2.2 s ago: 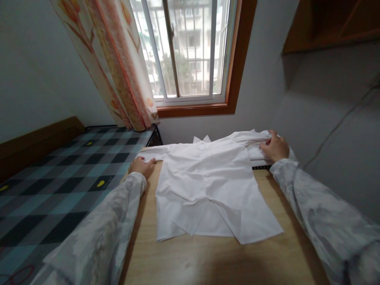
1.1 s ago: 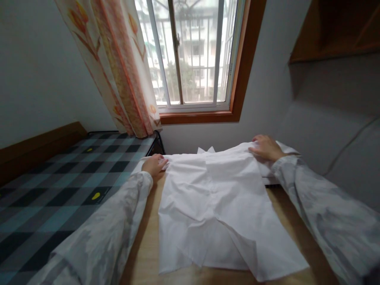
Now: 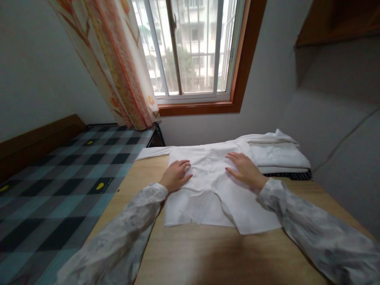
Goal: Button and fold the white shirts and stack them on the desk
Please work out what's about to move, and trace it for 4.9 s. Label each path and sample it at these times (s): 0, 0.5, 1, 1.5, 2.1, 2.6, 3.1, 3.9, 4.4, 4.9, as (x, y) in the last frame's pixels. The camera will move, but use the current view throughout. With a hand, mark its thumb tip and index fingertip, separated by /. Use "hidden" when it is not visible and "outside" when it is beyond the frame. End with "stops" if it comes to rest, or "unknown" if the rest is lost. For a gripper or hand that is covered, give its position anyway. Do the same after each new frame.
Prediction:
white long-sleeved button-up shirt: (211, 179) (215, 185) (217, 183) (215, 182) (216, 183) (217, 183) (215, 186) (215, 193) (214, 192) (215, 198)
left hand: (192, 176)/(191, 167) (206, 234)/(205, 209) (215, 221)/(211, 221) (218, 224)/(216, 222) (216, 221)/(218, 224) (174, 199)/(160, 202) (162, 204)/(152, 209) (167, 209)/(159, 213) (171, 186)/(165, 187) (170, 181)/(163, 186)
right hand: (227, 168)/(225, 158) (229, 210)/(222, 193) (233, 236)/(227, 220) (233, 232)/(232, 228) (234, 239)/(228, 236) (258, 188)/(264, 178) (265, 192)/(268, 197) (263, 194)/(264, 199) (255, 175)/(257, 180) (255, 173)/(259, 180)

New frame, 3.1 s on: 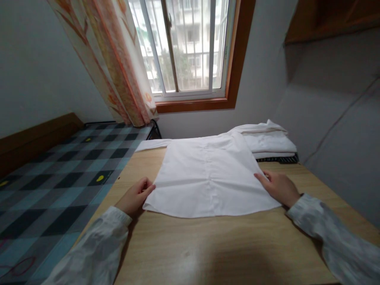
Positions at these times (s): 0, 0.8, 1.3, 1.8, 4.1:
white long-sleeved button-up shirt: (209, 169) (209, 176) (209, 177) (210, 182) (210, 186)
left hand: (160, 185)/(151, 191) (165, 190)/(158, 195) (168, 172)/(163, 174) (168, 168)/(161, 173) (112, 135)/(114, 137)
right hand: (256, 174)/(259, 179) (254, 176)/(256, 182) (247, 160)/(249, 165) (247, 158)/(251, 165) (235, 176)/(230, 170)

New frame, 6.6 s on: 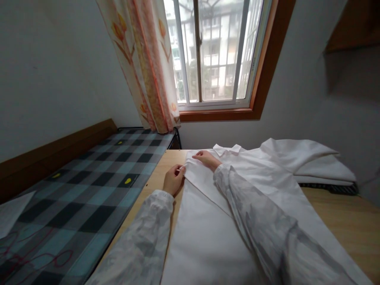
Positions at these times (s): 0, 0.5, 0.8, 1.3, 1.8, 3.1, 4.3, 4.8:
white long-sleeved button-up shirt: (235, 207) (233, 205) (238, 209) (241, 212) (241, 211) (213, 205) stops
left hand: (185, 167)/(186, 170) (183, 168)/(183, 173) (189, 172)/(184, 176) (194, 173)/(193, 175) (194, 168)/(188, 170) (181, 160)/(177, 154) (175, 166)/(170, 167) (170, 162)/(168, 166)
right hand: (191, 158)/(195, 161) (194, 152)/(197, 154) (210, 171)/(221, 173) (249, 184)/(261, 189) (261, 200)/(275, 203) (221, 203)/(216, 183) (253, 188)/(250, 174) (267, 155)/(268, 157)

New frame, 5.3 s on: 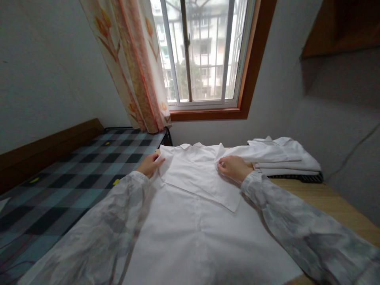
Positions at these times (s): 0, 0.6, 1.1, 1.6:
white long-sleeved button-up shirt: (200, 203) (203, 205) (204, 205) (226, 201)
left hand: (167, 158)/(163, 161) (198, 178)/(200, 171) (184, 160)/(180, 163) (200, 161)/(196, 162)
right hand: (219, 165)/(221, 167) (191, 162)/(194, 164) (201, 149)/(202, 154) (225, 139)/(224, 145)

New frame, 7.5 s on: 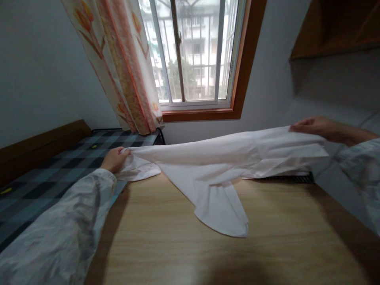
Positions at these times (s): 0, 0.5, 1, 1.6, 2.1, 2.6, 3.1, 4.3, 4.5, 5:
white long-sleeved button-up shirt: (208, 170) (214, 176) (215, 182) (214, 170) (216, 177) (217, 176) (219, 177) (218, 163) (220, 169) (219, 181)
left hand: (130, 152)/(129, 156) (138, 165)/(136, 167) (173, 157)/(166, 164) (177, 142)/(171, 143) (177, 157)/(171, 158) (159, 152)/(156, 149) (188, 196)/(193, 184) (212, 190)/(215, 182) (198, 188)/(203, 179) (165, 204)/(164, 207)
right hand: (293, 116)/(291, 127) (304, 128)/(316, 132) (249, 153)/(252, 154) (242, 130)/(244, 130) (249, 147)/(255, 148) (281, 141)/(290, 144) (251, 188)/(238, 172) (229, 186)/(230, 185) (245, 188)/(247, 188) (270, 197)/(264, 195)

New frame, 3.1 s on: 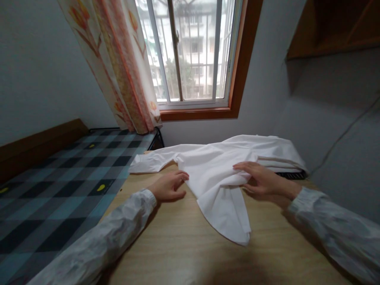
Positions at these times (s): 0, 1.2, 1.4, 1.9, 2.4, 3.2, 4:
white long-sleeved button-up shirt: (215, 174) (214, 161) (216, 167) (216, 178) (216, 182) (213, 192) (212, 194)
left hand: (185, 193)/(191, 181) (209, 187)/(212, 179) (194, 185)/(200, 176) (162, 201)/(162, 204) (160, 222)/(160, 214) (173, 188)/(166, 187) (169, 192)/(160, 201)
right hand: (246, 185)/(233, 169) (225, 183)/(226, 181) (240, 184)/(242, 184) (264, 192)/(259, 191) (282, 171)/(277, 180) (261, 185)/(262, 177) unknown

